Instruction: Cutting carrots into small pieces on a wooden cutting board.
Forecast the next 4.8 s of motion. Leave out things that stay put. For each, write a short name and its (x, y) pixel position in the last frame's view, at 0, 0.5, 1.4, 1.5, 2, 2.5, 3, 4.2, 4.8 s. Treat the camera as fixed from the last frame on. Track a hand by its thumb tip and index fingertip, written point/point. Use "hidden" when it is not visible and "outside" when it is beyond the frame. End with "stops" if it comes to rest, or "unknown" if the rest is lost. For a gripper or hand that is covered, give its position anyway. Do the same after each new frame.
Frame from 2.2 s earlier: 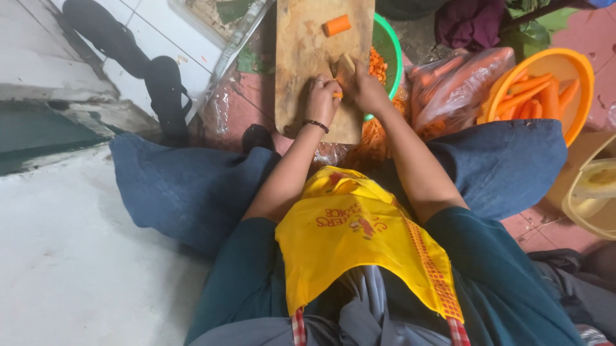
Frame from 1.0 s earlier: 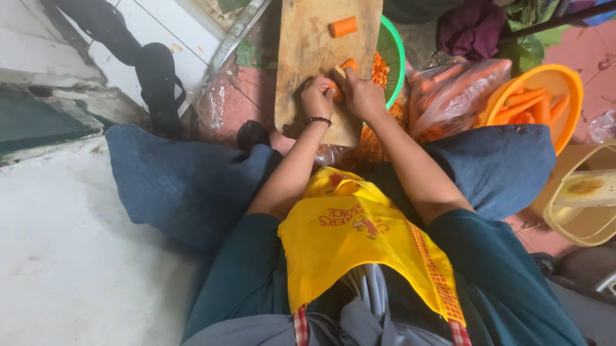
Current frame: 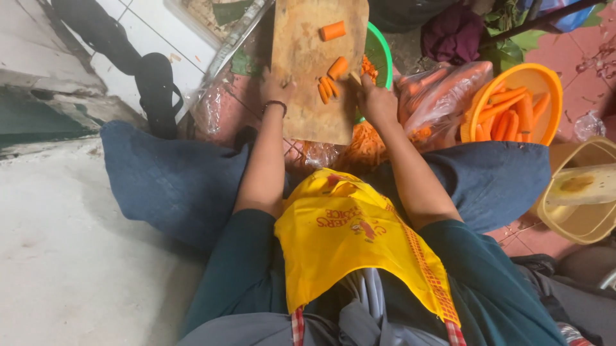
wooden-handled chopping blade: (354, 85) (380, 76) (348, 90) (346, 91) (344, 86) (346, 81) (339, 85) (351, 78) (352, 87)
carrot chunk: (338, 67) (338, 67) (338, 67) (338, 67) (338, 67) (338, 67) (338, 67) (338, 67) (309, 67)
split carrot piece: (327, 89) (327, 89) (348, 95) (346, 92) hidden hidden hidden (355, 91) hidden
left hand: (293, 83)/(264, 66) (318, 91)/(316, 60) (338, 103)/(340, 86) (336, 103)/(339, 88) (333, 97)/(340, 87) (333, 96)/(341, 86) (329, 95)/(333, 89) (321, 81)/(323, 76) (315, 76)/(313, 62)
right hand: (360, 91)/(366, 80) (380, 87)/(388, 77) (354, 102)/(357, 95) (353, 103)/(357, 95) (352, 98)/(354, 88) (350, 95)/(353, 84) (343, 99)/(348, 89) (353, 85)/(364, 76) (350, 93)/(356, 90)

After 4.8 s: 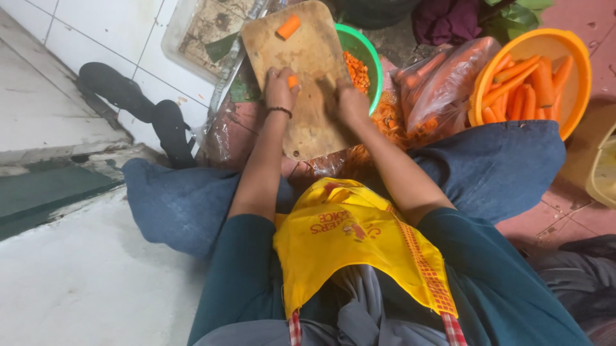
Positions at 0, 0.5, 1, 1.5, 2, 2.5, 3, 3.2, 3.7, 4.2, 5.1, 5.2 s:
wooden-handled chopping blade: (333, 90) (348, 74) (316, 81) (311, 91) (309, 86) (312, 88) (313, 81) (310, 80) (314, 88) (314, 75) (288, 78) (290, 80)
thick carrot chunk: (288, 27) (288, 27) (288, 27) (288, 27) (288, 27) (288, 27) outside outside outside (274, 72) (259, 97) (257, 99)
carrot chunk: (293, 82) (315, 102) (313, 98) (313, 98) (314, 99) (314, 100) (314, 100) (314, 100) hidden hidden hidden hidden
left hand: (298, 89)/(292, 77) (312, 96)/(305, 84) (315, 98)/(310, 92) (313, 101)/(311, 97) (311, 99)/(311, 94) (280, 59)/(281, 58) outside (275, 12)/(275, 13) outside (299, 87)/(294, 77) (293, 87)/(292, 85) (294, 87)/(291, 85)
right hand: (332, 96)/(338, 92) (351, 75)/(359, 71) (322, 90)/(328, 83) (316, 99)/(320, 91) (320, 97)/(321, 89) (317, 94)/(323, 84) (331, 85)/(318, 69) (330, 85)/(317, 72) (328, 91)/(320, 80) (319, 89)/(326, 77) (303, 90)/(297, 73) (304, 93)/(295, 72)

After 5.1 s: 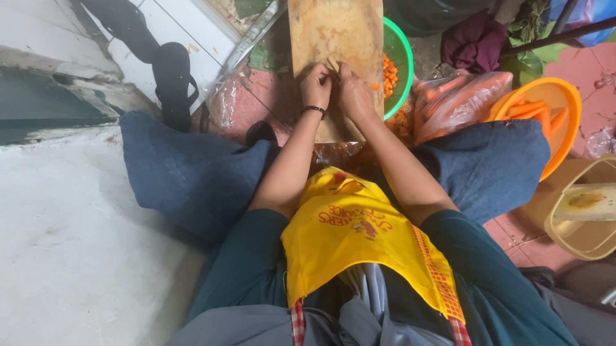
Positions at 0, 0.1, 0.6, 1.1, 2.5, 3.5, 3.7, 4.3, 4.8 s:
wooden-handled chopping blade: (333, 66) (333, 68) (342, 66) (332, 74) (364, 94) (351, 86) (349, 84) (346, 90) (353, 84)
thick carrot chunk: (331, 80) (330, 81) (326, 85) hidden (333, 98) (339, 96) stops
left hand: (330, 76)/(329, 74) (330, 77)/(329, 74) (325, 86)/(323, 76) (327, 87)/(326, 84) (322, 94)/(333, 90) (336, 103)/(342, 86) (336, 102)/(339, 88) (334, 101)/(338, 83) (336, 103)/(340, 90)
right hand: (343, 83)/(343, 64) (342, 87)/(340, 62) (344, 78)/(348, 46) (340, 90)/(341, 79) (370, 102)/(373, 87) (355, 99)/(360, 93) (351, 99)/(359, 90) (353, 101)/(358, 93) (355, 96)/(360, 91)

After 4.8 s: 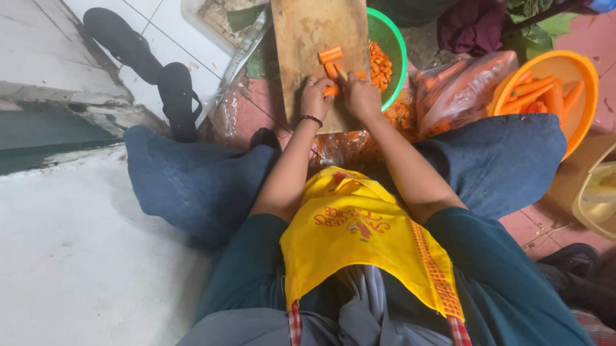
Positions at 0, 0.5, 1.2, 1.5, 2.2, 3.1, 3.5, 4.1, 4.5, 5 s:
wooden-handled chopping blade: (342, 75) (338, 73) (332, 75) (329, 79) (326, 84) (375, 66) (345, 84) (362, 76) (337, 73) (362, 52)
pair of carrot sticks: (331, 55) (331, 55) (331, 55) (331, 55) (331, 55) (321, 52) (298, 41) stops
bunch of carrot sticks: (332, 70) (332, 70) (332, 70) (332, 70) (332, 70) (348, 75) (325, 63) (317, 62) stops
left hand: (328, 97)/(330, 83) (328, 93)/(330, 83) (326, 90)/(329, 84) (323, 92)/(326, 87) (314, 85)/(319, 75) (341, 71)/(349, 68) (320, 55)/(327, 52) (312, 57)/(312, 54) (303, 54)/(310, 51) (302, 51)/(307, 46)
right hand: (345, 87)/(350, 82) (341, 84)/(347, 75) (339, 87)/(344, 82) (335, 88)/(339, 79) (331, 90)/(336, 83) (375, 74)/(385, 67) (346, 87)/(353, 80) (362, 80)/(371, 75) (337, 80)/(343, 75) (365, 54)/(375, 44)

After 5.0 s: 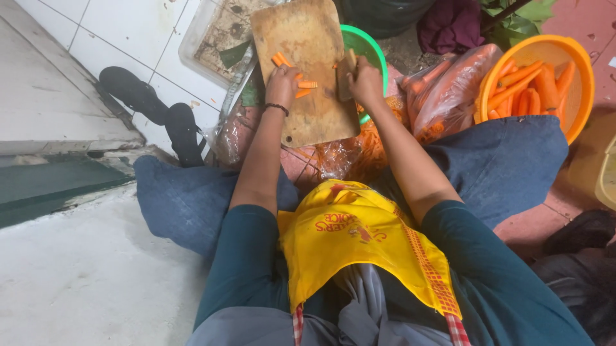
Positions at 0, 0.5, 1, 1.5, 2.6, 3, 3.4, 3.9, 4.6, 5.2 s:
wooden-handled chopping blade: (347, 71) (368, 69) (354, 82) (344, 92) (338, 97) (331, 90) (327, 88) (334, 101) stops
bunch of carrot sticks: (305, 87) (305, 94) (303, 98) (311, 108) (314, 115) (317, 112) (318, 111) (322, 110) (319, 107) (317, 106)
left hand: (294, 81)/(298, 76) (300, 95)/(301, 90) (311, 111)/(295, 95) (314, 117)/(308, 107) (292, 99)/(294, 91) (309, 114)/(306, 107) (324, 121)/(312, 104) (320, 115)/(317, 103) (318, 116)/(312, 99) (316, 116)/(306, 99)
right hand: (350, 73)/(358, 62) (371, 71)/(377, 62) (358, 88)/(366, 80) (351, 97)/(356, 90) (343, 100)/(345, 92) (337, 97)/(338, 87) (336, 94)/(334, 87) (337, 106)/(344, 98) (337, 108)/(344, 101) (343, 109)/(344, 102)

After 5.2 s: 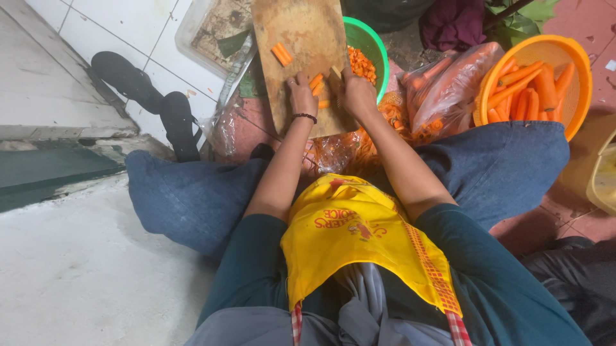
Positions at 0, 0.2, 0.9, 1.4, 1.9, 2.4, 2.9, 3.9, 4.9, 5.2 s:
wooden-handled chopping blade: (336, 77) (339, 75) (343, 76) (339, 76) (331, 81) (326, 81) (322, 77) (329, 76) (321, 82) (329, 78)
bunch of carrot sticks: (317, 86) (317, 87) (318, 94) (322, 87) (323, 97) hidden hidden hidden hidden hidden
left hand: (316, 96)/(306, 77) (315, 99)/(308, 79) (324, 114)/(321, 101) (321, 95)/(318, 80) (325, 100)/(325, 88) (323, 101)/(327, 87) (321, 98)/(326, 87) (325, 97)/(326, 89) (322, 95)/(321, 92) (292, 90)/(283, 78)
right hand: (344, 87)/(345, 80) (341, 83)/(346, 74) (347, 84)/(350, 77) (344, 86)/(349, 81) (341, 90)/(343, 86) (335, 92)/(339, 85) (333, 89)/(337, 80) (336, 90)/(340, 81) (326, 92)/(331, 81) (335, 84)/(342, 75)

